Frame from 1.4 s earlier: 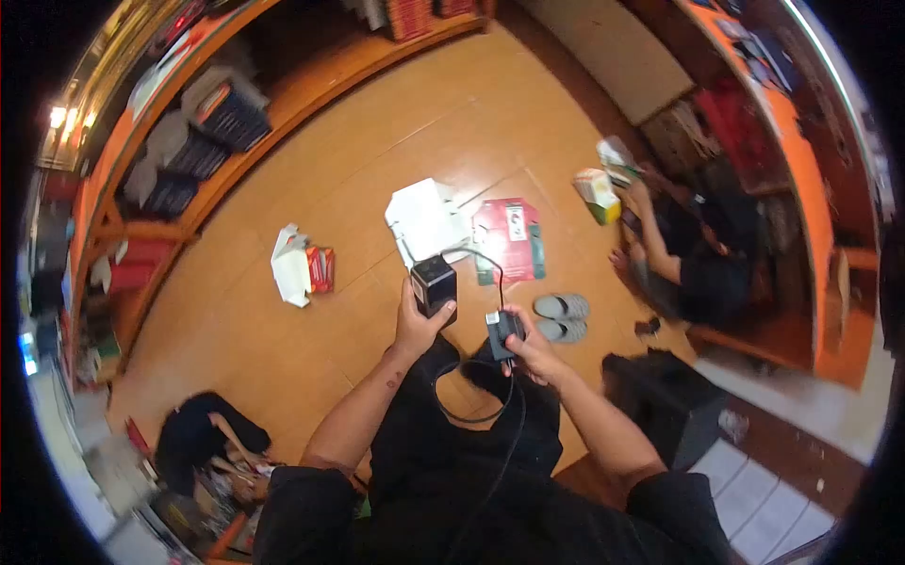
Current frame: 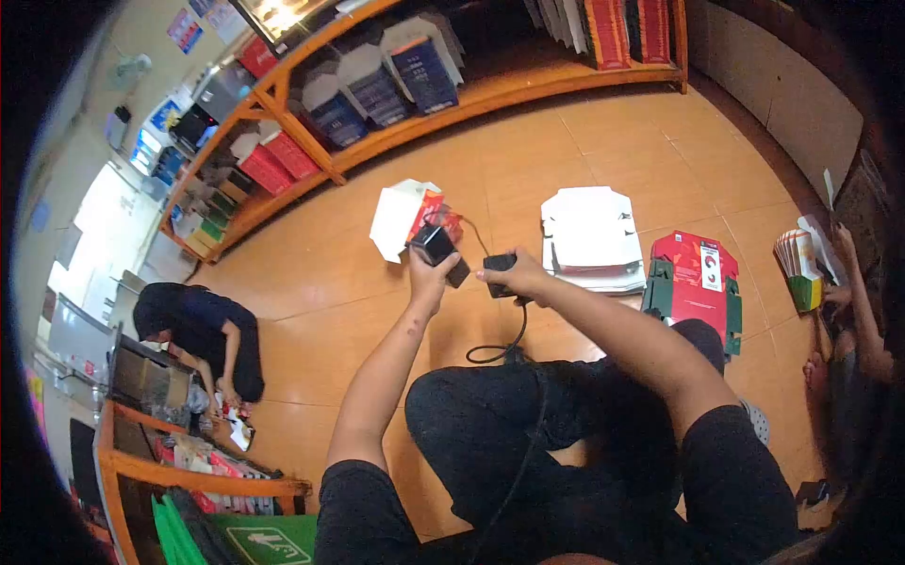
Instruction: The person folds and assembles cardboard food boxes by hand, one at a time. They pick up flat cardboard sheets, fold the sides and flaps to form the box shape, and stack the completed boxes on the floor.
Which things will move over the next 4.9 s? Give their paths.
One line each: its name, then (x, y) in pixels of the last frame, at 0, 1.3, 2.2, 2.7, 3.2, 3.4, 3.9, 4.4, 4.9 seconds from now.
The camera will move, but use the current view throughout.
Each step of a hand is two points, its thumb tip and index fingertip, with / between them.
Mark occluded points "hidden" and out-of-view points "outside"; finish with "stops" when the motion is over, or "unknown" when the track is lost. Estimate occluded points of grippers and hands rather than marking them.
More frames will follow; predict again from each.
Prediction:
black battery pack: (440, 253) (461, 280) stops
flat black electronic device with cable: (501, 274) (511, 307) stops
red, green and white cardboard food box: (590, 230) (588, 231) (526, 215) (530, 236) (551, 285) (551, 297) (545, 305) (557, 322) (549, 323)
left hand: (456, 254)/(430, 236) (441, 390)/(491, 379) (505, 226)/(501, 233) (480, 263)/(491, 264) (520, 249)/(523, 244) (505, 244)/(513, 244) (543, 267)/(531, 268) (541, 295)/(531, 293) (539, 298)/(530, 295)
right hand: (474, 275)/(504, 261) (605, 271)/(605, 269) (563, 256)/(547, 253) (590, 232)/(580, 217) (577, 256)/(583, 256) (573, 260)/(575, 271) (555, 281)/(564, 295) (550, 303)/(560, 320) (546, 304)/(552, 316)

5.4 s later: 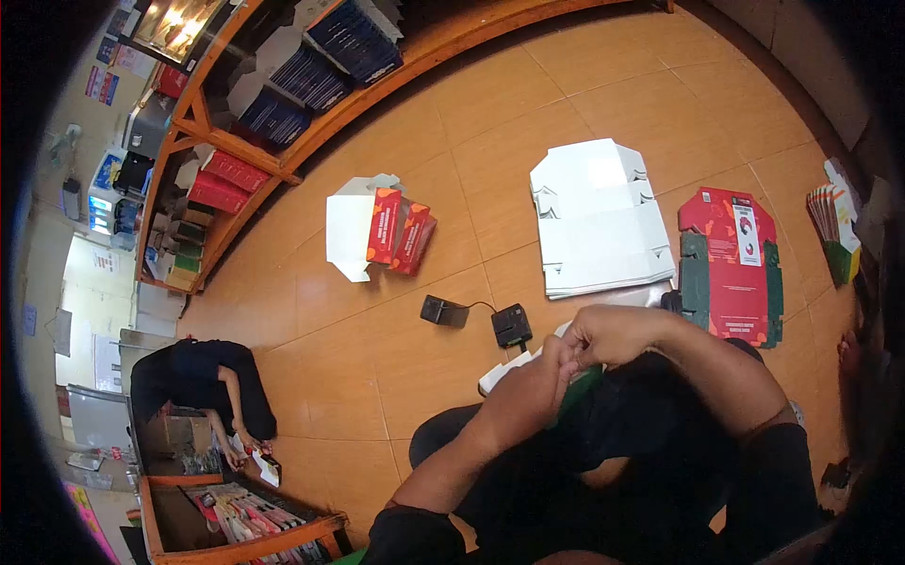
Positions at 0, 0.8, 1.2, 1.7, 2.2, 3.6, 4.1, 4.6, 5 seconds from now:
red, green and white cardboard food box: (566, 379) (538, 292) (553, 301) (535, 297) (517, 279) (554, 292) (570, 295) (589, 312) (505, 274)
left hand: (573, 367)/(556, 360) (471, 319)/(471, 345) (502, 306)/(495, 334) (519, 319)/(510, 340) (540, 335)/(534, 342) (532, 323)/(518, 294) (565, 377)/(561, 308) (568, 365)/(558, 307) (517, 318)/(468, 265)
right hand: (572, 372)/(571, 371) (587, 251)/(580, 226) (572, 273)/(573, 264) (557, 293)/(553, 289) (554, 299)/(555, 292) (593, 257)/(589, 263) (596, 249)/(593, 255) (590, 263)/(588, 272) (614, 198)/(587, 239)

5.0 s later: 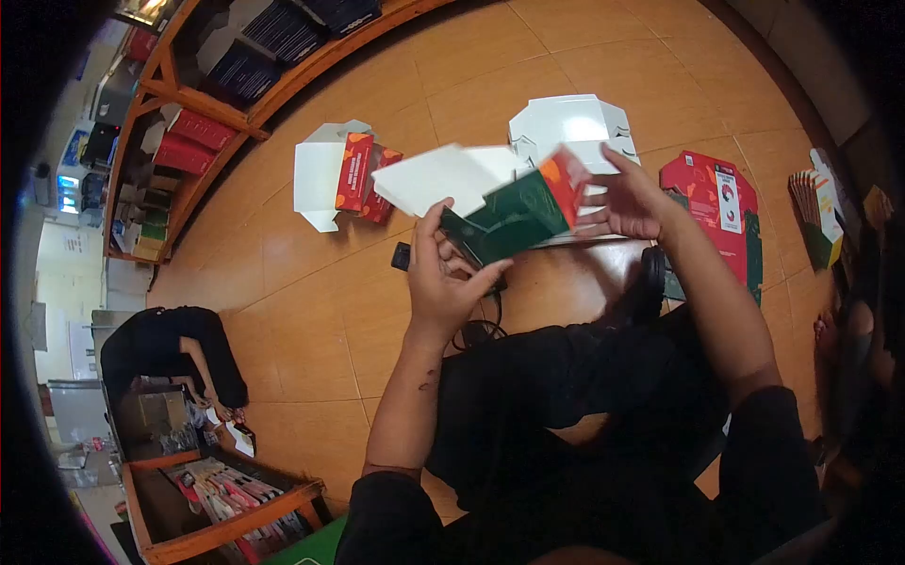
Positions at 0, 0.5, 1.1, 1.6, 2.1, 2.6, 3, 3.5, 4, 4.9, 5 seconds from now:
red, green and white cardboard food box: (495, 202) (521, 234) (521, 241) (502, 180) (532, 238) (503, 192) (434, 151) stops
red, green and white cardboard food box: (573, 134) (573, 134) (573, 134) (573, 134) (573, 134) (573, 134) (573, 134) (573, 134) (529, 173) (468, 194) (419, 284)
left hand: (501, 257)/(449, 199) (513, 260)/(502, 222) (508, 249)/(505, 242) (479, 234)/(460, 218) (467, 237)/(480, 231) (432, 228)/(433, 234) (386, 230)/(386, 223) (298, 445)/(494, 477) (336, 505)/outside (493, 242)/(489, 190) (494, 266)/(489, 246)
right hand: (602, 145)/(570, 185) (554, 226)/(563, 232) (550, 243)/(559, 239) (523, 289)/(533, 272) (575, 180)/(558, 190) (563, 184)/(569, 182) (543, 213)/(538, 180) (540, 246)/(539, 223) (537, 240)/(541, 221) (560, 189)/(558, 184) (552, 215)/(549, 213)

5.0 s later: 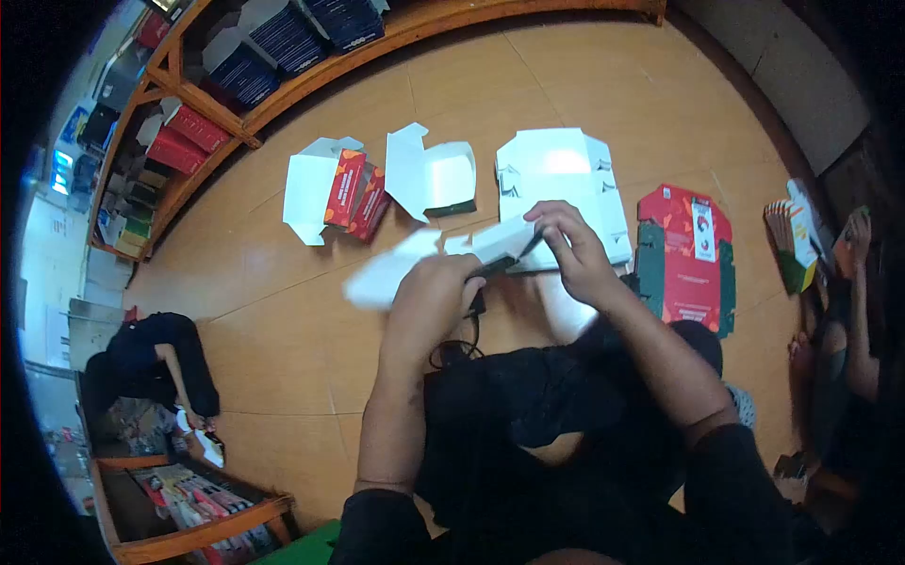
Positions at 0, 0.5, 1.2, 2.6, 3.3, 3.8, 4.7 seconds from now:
red, green and white cardboard food box: (460, 257) (590, 279) (577, 285) (528, 239) (531, 240) (527, 232) (541, 211)
left hand: (479, 284)/(475, 266) (501, 265)/(510, 278) (513, 278)/(524, 288) (476, 237)/(464, 227) (496, 251)/(484, 239) (490, 256)/(497, 250) (468, 239)/(458, 235)
right hand: (536, 238)/(533, 236) (538, 226)/(539, 233) (540, 242)/(539, 241) (552, 240)/(554, 242) (550, 255)/(554, 253) (546, 261)/(548, 259) (587, 205)/(572, 190)

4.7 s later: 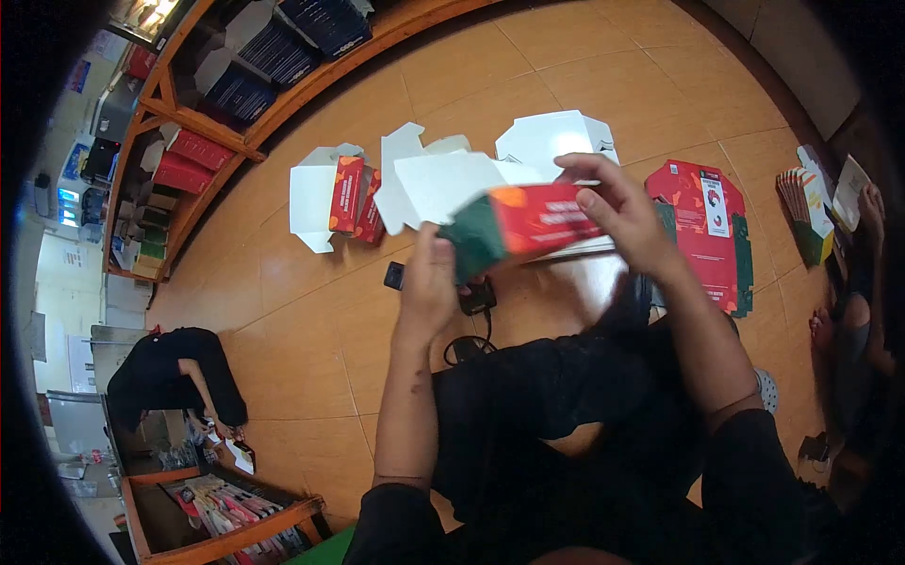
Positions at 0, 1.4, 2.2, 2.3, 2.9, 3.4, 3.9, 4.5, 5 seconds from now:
red, green and white cardboard food box: (502, 212) (533, 298) (551, 273) (552, 272) (505, 220) (518, 237) (516, 233) (497, 179) (519, 249)
left hand: (458, 239)/(451, 234) (522, 279)/(501, 267) (535, 281)/(514, 280) (535, 281)/(514, 281) (496, 258)/(482, 261) (495, 251)/(484, 248) (502, 260)/(493, 242) (406, 245)/(374, 226) (452, 238)/(457, 220)
right hand: (575, 193)/(559, 178) (539, 294)/(541, 302) (553, 274)/(550, 254) (552, 275)/(549, 258) (562, 203)/(554, 181) (554, 214)/(554, 207) (538, 238)/(542, 227) (577, 204)/(569, 195) (571, 195)/(558, 176)

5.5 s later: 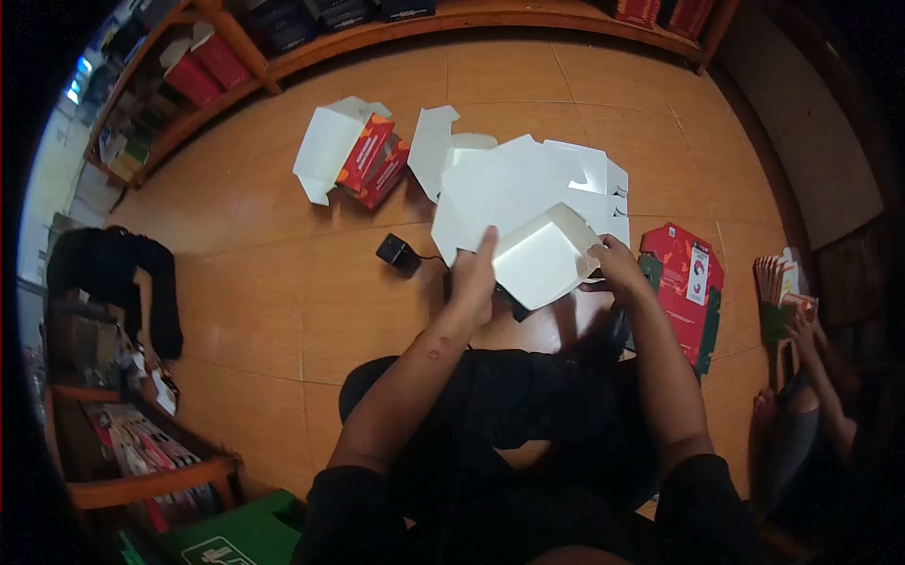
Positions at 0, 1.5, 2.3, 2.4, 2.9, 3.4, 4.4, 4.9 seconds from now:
red, green and white cardboard food box: (520, 226) (443, 154) stops
red, green and white cardboard food box: (597, 184) (597, 184) (597, 184) (597, 184) (590, 210) (585, 211) (478, 341) (415, 357)
left hand: (490, 227)/(481, 226) (567, 282)/(576, 287) (486, 232)/(488, 234) (492, 238)/(492, 239) (520, 256)/(524, 257) (520, 262)/(519, 263) (449, 340)/(441, 341) (458, 351)/(457, 356)
right hand: (589, 250)/(585, 243) (522, 273)/(525, 252) (522, 268)/(529, 252) (521, 267)/(529, 252) (533, 266)/(538, 253) (537, 247)/(543, 253) (512, 302)/(504, 314) (486, 332)/(487, 326)

